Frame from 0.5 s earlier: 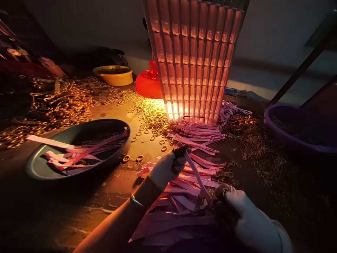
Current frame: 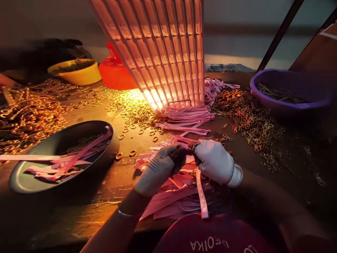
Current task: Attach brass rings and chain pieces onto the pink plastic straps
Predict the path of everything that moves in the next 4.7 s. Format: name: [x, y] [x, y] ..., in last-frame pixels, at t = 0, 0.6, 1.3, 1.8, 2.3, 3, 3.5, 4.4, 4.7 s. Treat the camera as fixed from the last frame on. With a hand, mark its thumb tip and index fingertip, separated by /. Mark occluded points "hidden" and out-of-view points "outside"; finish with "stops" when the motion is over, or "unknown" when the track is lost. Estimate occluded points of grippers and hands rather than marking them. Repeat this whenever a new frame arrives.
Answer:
pink plastic strap: [201, 190] [203, 190] [196, 147] hidden hidden hidden hidden hidden hidden
pink plastic strap: [189, 130] [189, 130] [189, 130] [189, 130] [189, 130] [189, 130] [189, 128] [199, 154] [198, 154]
handful of brass rings: hidden hidden hidden [180, 161] [190, 165] hidden hidden hidden hidden
brass chain piece: [193, 148] [196, 151] [218, 146] hidden hidden hidden hidden hidden hidden
brass chain piece: hidden hidden hidden [228, 135] [202, 147] [222, 127] [225, 128] [205, 142] [203, 140]
left hand: [183, 154]/[184, 158] [191, 164]/[191, 169] [175, 152]/[179, 146] [188, 145]/[195, 144] [200, 152]/[197, 159] [187, 127]/[187, 131] [212, 133]/[210, 131] [201, 140]/[196, 149] [199, 148]/[199, 152]
right hand: [201, 155]/[199, 155] [204, 160]/[201, 159] [223, 153]/[220, 151] [233, 139]/[230, 138] [206, 156]/[199, 148] [220, 131]/[218, 131] [224, 133]/[221, 130] [210, 147]/[209, 150] [210, 148]/[206, 147]

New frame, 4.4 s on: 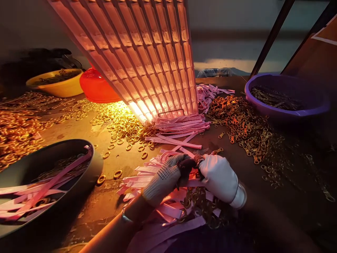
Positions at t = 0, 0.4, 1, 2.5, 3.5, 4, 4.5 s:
pink plastic strap: [191, 182] [190, 180] [186, 166] hidden hidden hidden hidden
handful of brass rings: hidden hidden hidden hidden [185, 186] [182, 197] [174, 186]
brass chain piece: [199, 161] [197, 158] [210, 156] hidden hidden hidden hidden
brass chain piece: hidden hidden hidden [202, 163] [200, 165] [198, 174] [202, 169]
left hand: [194, 160]/[188, 172] [192, 169]/[192, 174] [176, 168]/[176, 170] [199, 164]/[204, 162] [195, 172]/[194, 168] [197, 181]/[198, 178] [182, 166]/[185, 163]
right hand: [205, 166]/[204, 170] [206, 166]/[201, 166] [210, 173]/[208, 171] [205, 182]/[192, 168] [200, 171]/[202, 159] [200, 179]/[193, 165] [195, 183]/[193, 170]

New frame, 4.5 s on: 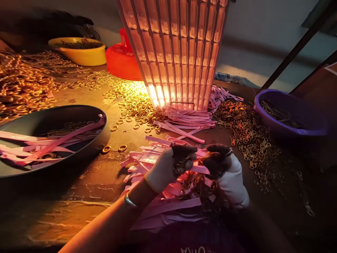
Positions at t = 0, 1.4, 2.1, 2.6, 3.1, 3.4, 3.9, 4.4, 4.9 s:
pink plastic strap: [184, 134] [186, 132] [192, 168] [191, 166] [192, 148] hidden hidden hidden hidden
handful of brass rings: [180, 166] hidden hidden hidden hidden [182, 159] [184, 162] [191, 175] [191, 176]
brass chain piece: [212, 155] [215, 140] [203, 146] [200, 152] [219, 151] hidden hidden hidden hidden
left hand: [191, 150]/[193, 149] [206, 131]/[203, 136] [199, 154]/[197, 159] [194, 157]/[195, 163] [179, 152]/[182, 144] [190, 139]/[197, 148] [202, 159]/[208, 150] [215, 163]/[213, 167] [208, 163]/[204, 165]
right hand: [204, 164]/[203, 154] [217, 146]/[210, 139] [208, 156]/[204, 152] [202, 162]/[200, 163] [225, 154]/[223, 155] [236, 145]/[234, 143] unknown

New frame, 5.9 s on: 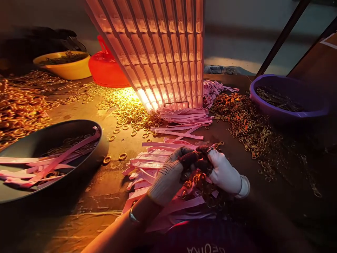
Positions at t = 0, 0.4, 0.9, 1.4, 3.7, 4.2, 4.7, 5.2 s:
pink plastic strap: [179, 134] [179, 134] [176, 132] [180, 140] [193, 163] [188, 151] [194, 143] hidden
handful of brass rings: [187, 174] [166, 157] [147, 140] [168, 157] hidden hidden hidden hidden
brass chain piece: [200, 155] [200, 157] [194, 148] [188, 138] [198, 157] [218, 162] hidden hidden
left hand: [196, 156]/[191, 159] [196, 156]/[196, 155] [151, 122]/[155, 124] [172, 139]/[175, 141] [189, 162]/[192, 168] unknown
right hand: [202, 165]/[196, 155] [205, 171]/[203, 169] [196, 139]/[197, 139] [188, 150]/[195, 151] [201, 160]/[203, 167] [223, 162]/[222, 164] [236, 121]/[237, 123] [236, 121]/[237, 123]

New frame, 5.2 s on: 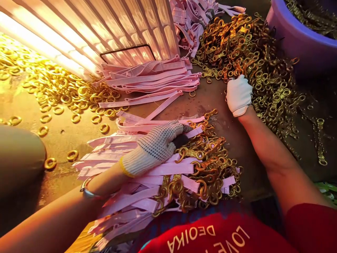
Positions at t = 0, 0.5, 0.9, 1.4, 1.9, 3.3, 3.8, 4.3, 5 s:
pink plastic strap: [134, 103] [134, 103] [134, 103] [134, 103] [134, 103] [134, 103] [149, 99] [59, 93] [175, 157]
handful of brass rings: hidden hidden [141, 153] [126, 190] [141, 192] [101, 191] hidden hidden hidden
brass chain piece: hidden [232, 94] [224, 88] [222, 104] [157, 154] [135, 151] [222, 122] [224, 132] [174, 143]
left hand: [187, 137]/[193, 138] [185, 132]/[189, 130] [133, 111]/[164, 127] [132, 155]/[146, 161] [144, 162]/[146, 184] [103, 146]/[111, 164] [104, 98]/[103, 97] outside [164, 157]/[160, 171]
right hand: [239, 78]/[239, 82] [234, 99]/[231, 101] [230, 93]/[230, 96] [224, 108]/[215, 102] [166, 157]/[155, 152] [152, 159]/[157, 159] [220, 132]/[215, 127] [224, 142]/[219, 130] [186, 153]/[183, 154]

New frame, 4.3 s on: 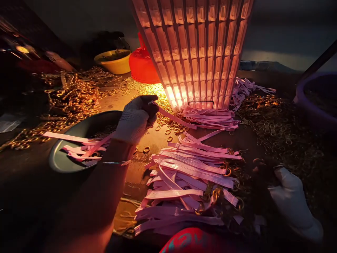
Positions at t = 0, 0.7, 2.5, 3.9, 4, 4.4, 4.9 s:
pink plastic strap: [175, 118] [212, 174] hidden hidden hidden hidden hidden
pink plastic strap: [209, 136] [209, 136] [209, 136] [216, 131] [215, 133] [212, 143] [213, 169]
brass chain piece: [259, 164] [224, 160] hidden hidden hidden hidden hidden
brass chain piece: hidden hidden [272, 147] [249, 154] [249, 153] [236, 153] [224, 163]
left hand: [159, 108]/[158, 101] [220, 166]/[215, 174] [214, 162]/[219, 162] [223, 127]/[222, 134] [226, 127]/[224, 135] [221, 147]/[219, 149] [220, 175]/[217, 177]
right hand: [259, 173]/[255, 162] [228, 171]/[226, 171] [275, 154]/[271, 153] [249, 162]/[245, 154] [249, 161]/[245, 153] [239, 166]/[229, 154] [228, 170]/[225, 172]

